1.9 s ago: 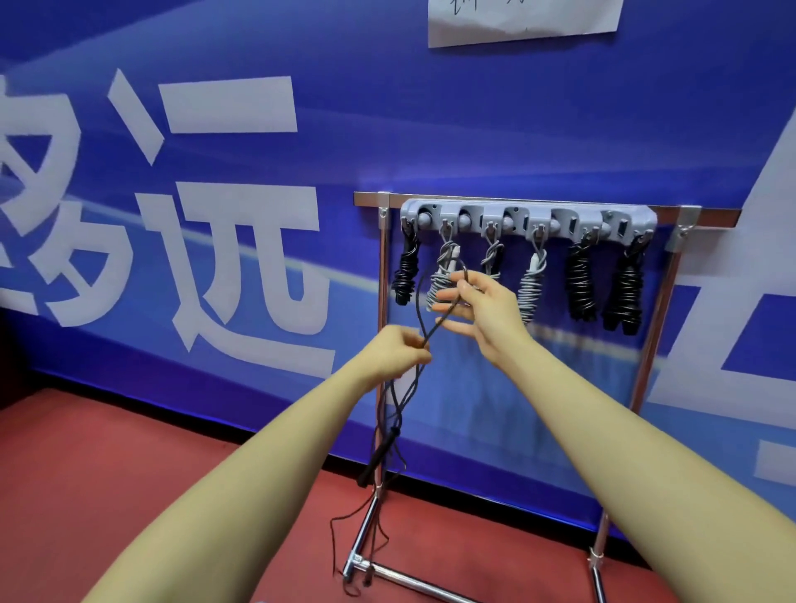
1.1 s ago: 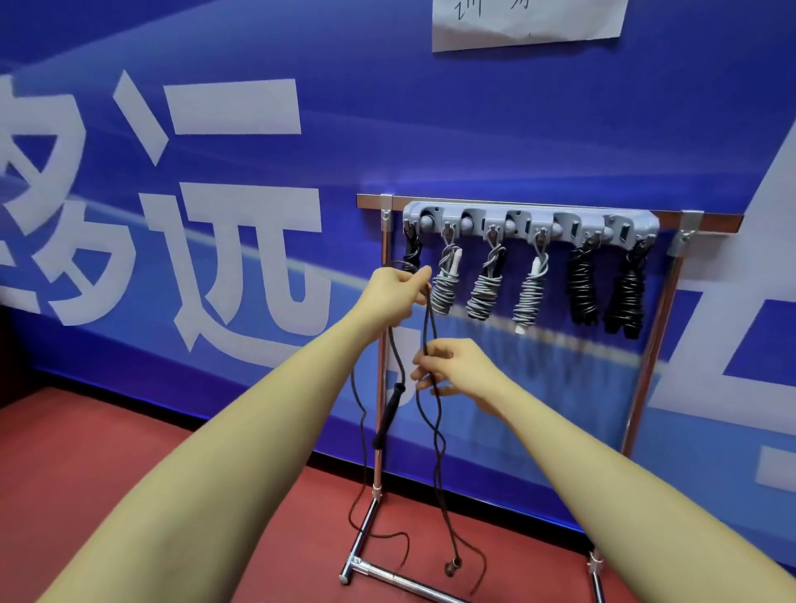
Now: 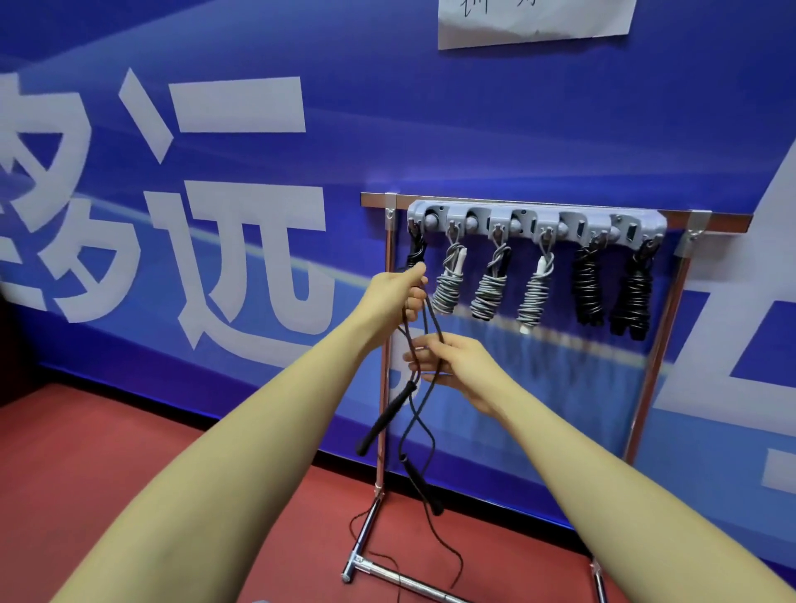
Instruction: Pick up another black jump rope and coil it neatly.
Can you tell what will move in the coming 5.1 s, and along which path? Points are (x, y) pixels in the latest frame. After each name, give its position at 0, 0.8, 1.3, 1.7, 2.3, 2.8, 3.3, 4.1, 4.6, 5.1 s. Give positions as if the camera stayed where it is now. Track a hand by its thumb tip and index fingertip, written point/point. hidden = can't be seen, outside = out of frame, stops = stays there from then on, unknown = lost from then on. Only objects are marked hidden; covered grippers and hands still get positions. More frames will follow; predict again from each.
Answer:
black jump rope: (413, 392) (424, 375) (427, 372) (416, 366) (385, 374) (402, 321) (408, 323) (415, 326) (396, 337) (429, 343)
left hand: (425, 265)/(429, 284) (407, 331)/(410, 314) (420, 339)/(428, 333) (455, 377)/(424, 338) (389, 320)/(386, 322) (398, 316)/(395, 313) (402, 327)/(398, 332) (419, 331)/(416, 349) (408, 313)/(395, 323) (423, 305)/(422, 317)
right hand: (429, 340)/(411, 345) (449, 314)/(435, 311) (460, 305)/(441, 307) (477, 308)/(470, 293) (440, 325)/(442, 334) (427, 328)/(432, 331) (437, 329)/(421, 311) (430, 321)/(426, 312) (424, 338)/(429, 349) (458, 320)/(461, 350)

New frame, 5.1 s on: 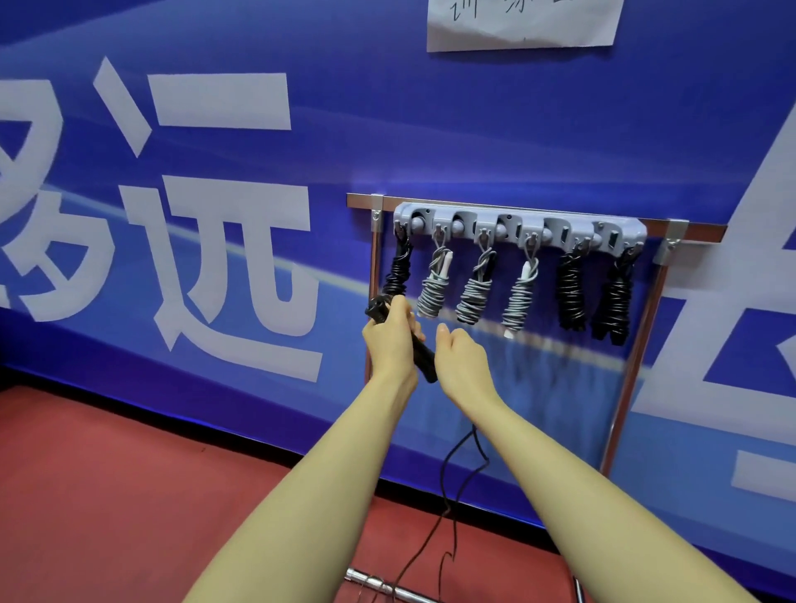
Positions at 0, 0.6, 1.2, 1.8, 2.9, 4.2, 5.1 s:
black jump rope: (414, 348) (450, 342) (468, 379) (490, 373) (494, 332) (550, 363) (529, 400)
left hand: (409, 309)/(407, 322) (434, 302)/(418, 311) (458, 373)/(450, 359) (469, 367)/(463, 361) (471, 338)/(462, 334) (514, 364)/(517, 351) (507, 384)/(504, 375)
right hand: (444, 324)/(447, 355) (508, 327)/(505, 341) (493, 346)/(482, 364) (507, 349)/(496, 363) (534, 377)/(538, 387) (556, 395)/(565, 423) (535, 361)/(563, 358)

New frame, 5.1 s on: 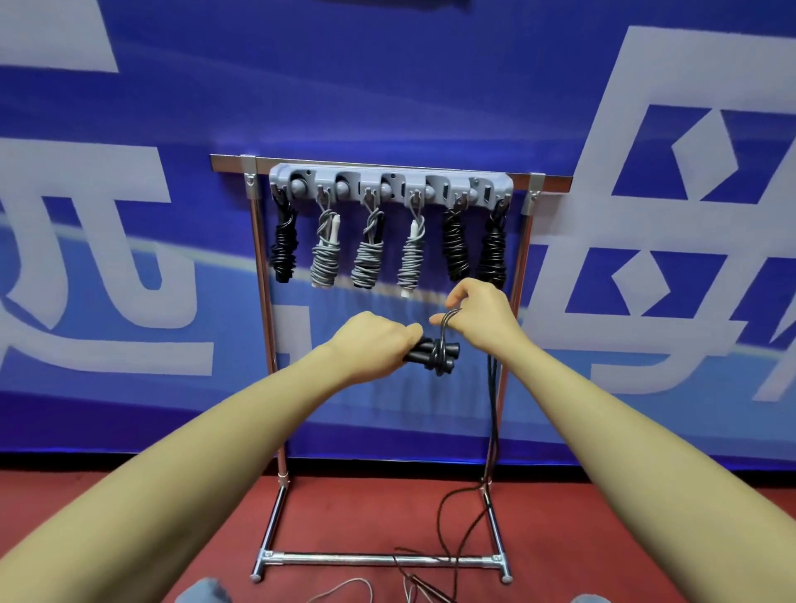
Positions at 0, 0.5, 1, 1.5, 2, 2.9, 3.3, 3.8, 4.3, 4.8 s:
black jump rope: (425, 352) (421, 288) (408, 317) (423, 341) (426, 273) (416, 338) (425, 274) (397, 298) (391, 310) (401, 330)
left hand: (404, 341)/(401, 332) (403, 291)/(396, 285) (367, 323)/(375, 314) (385, 330)/(388, 327) (403, 289)/(399, 282) (375, 331)/(378, 327) (401, 278)/(396, 273) (352, 312)/(361, 301) (345, 315)/(350, 306) (352, 334)/(352, 322)
right hand: (427, 314)/(451, 307) (425, 317)/(421, 332) (428, 335)/(427, 341) (420, 296)/(437, 301) (418, 316)/(420, 326) (410, 284)/(428, 295) (417, 305)/(416, 315) (414, 337)/(417, 345) (411, 298)/(393, 303) (387, 278)/(419, 287)

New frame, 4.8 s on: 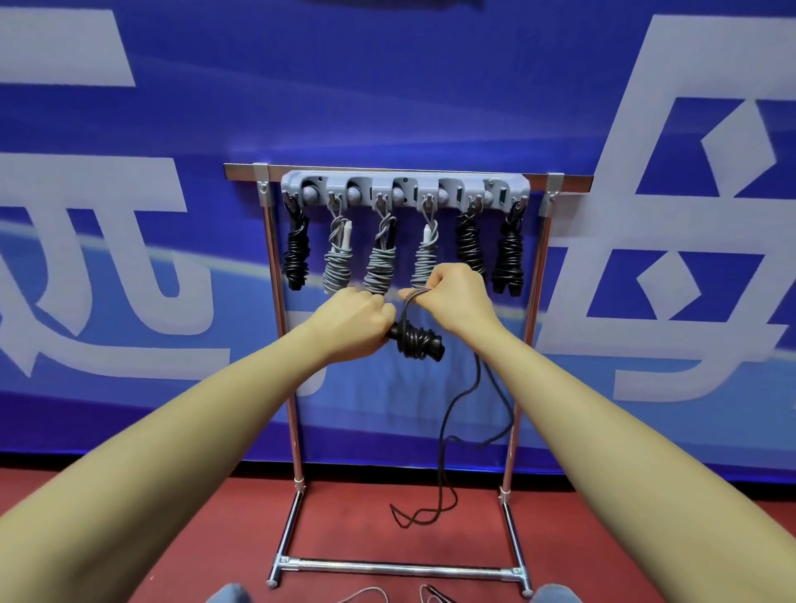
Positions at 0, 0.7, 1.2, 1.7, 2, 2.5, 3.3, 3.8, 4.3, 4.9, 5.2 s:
black jump rope: (413, 339) (413, 253) (404, 324) (408, 349) (420, 311) (394, 275) (406, 349) (403, 240) (391, 299) (388, 360) (400, 359)
left hand: (363, 344)/(363, 331) (394, 271)/(379, 249) (371, 310)/(374, 298) (359, 325)/(366, 325) (404, 294)/(391, 291) (364, 288)/(356, 270) (355, 348)/(363, 332) (399, 266)/(374, 258) (343, 303)/(351, 295) (322, 346)/(345, 346) (378, 331)/(381, 332)
right hand: (399, 286)/(431, 296) (409, 306)/(427, 326) (427, 299)/(415, 294) (414, 298)/(425, 318) (419, 304)/(432, 314) (412, 318)/(428, 331) (407, 304)/(413, 322) (405, 297)/(412, 314) (403, 322)/(399, 327) (400, 315)/(421, 341) (404, 306)/(422, 334)

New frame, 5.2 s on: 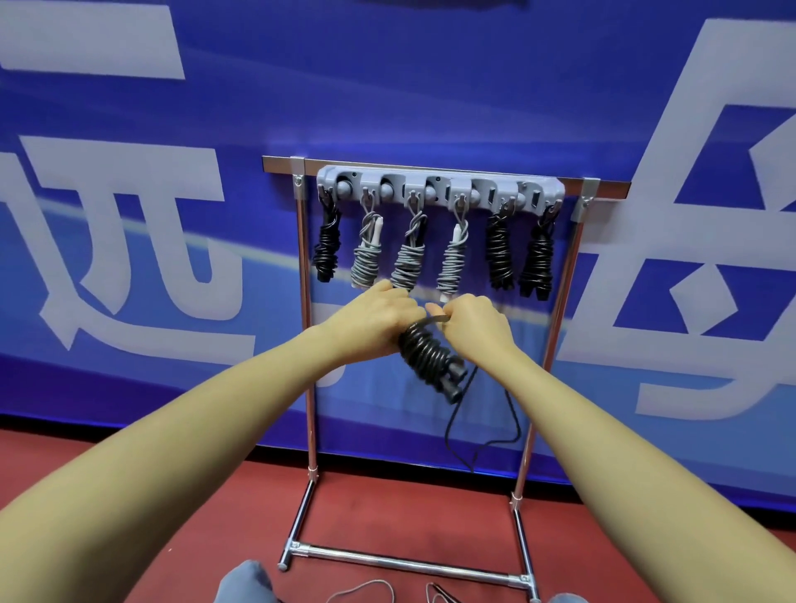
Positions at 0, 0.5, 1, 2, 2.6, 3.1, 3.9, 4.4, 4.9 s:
black jump rope: (427, 354) (424, 267) (404, 319) (451, 273) (430, 319) (409, 377) (420, 384) (409, 431) (404, 468)
left hand: (407, 326)/(411, 327) (403, 281)/(386, 263) (367, 305)/(371, 302) (445, 293)/(432, 259) (378, 323)/(385, 285) (375, 346)/(382, 345) (418, 419)/(415, 376) (405, 461)/(397, 434) (399, 489)/(381, 459)
right hand: (433, 303)/(448, 332) (430, 320)/(445, 334) (425, 306)/(416, 301) (448, 293)/(444, 305) (415, 353)/(429, 368) (402, 378)/(415, 365) (428, 388)/(449, 412) (425, 442)/(415, 441) (416, 473)/(402, 479)

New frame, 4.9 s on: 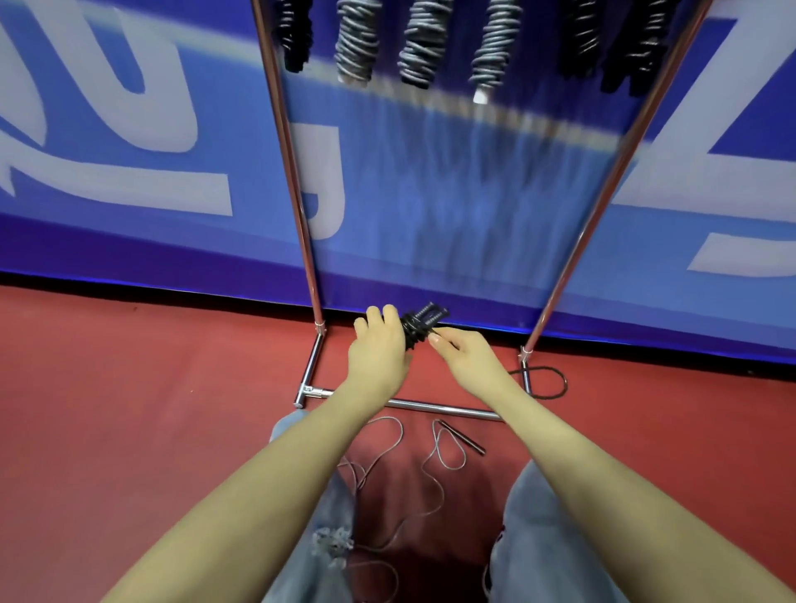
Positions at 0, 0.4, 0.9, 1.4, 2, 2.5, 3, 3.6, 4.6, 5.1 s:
black jump rope: (415, 328) (399, 362) (405, 380) (413, 430) (398, 367) (398, 341) (405, 297) (407, 256) (429, 249) (415, 252)
left hand: (408, 350)/(388, 319) (391, 381)/(380, 363) (400, 400)/(403, 383) (392, 431)/(402, 420) (402, 389)/(397, 361) (407, 359)/(395, 313) (422, 322)/(393, 291) (410, 284)/(396, 223) (429, 276)/(413, 234) (435, 287)/(402, 249)
right hand: (430, 334)/(413, 341) (417, 370)/(405, 370) (424, 393)/(426, 401) (422, 391)/(427, 387) (415, 359)/(417, 365) (405, 341)/(399, 330) (422, 298)/(407, 285) (421, 267)/(409, 253) (435, 246)/(428, 247) (432, 240)/(421, 217)

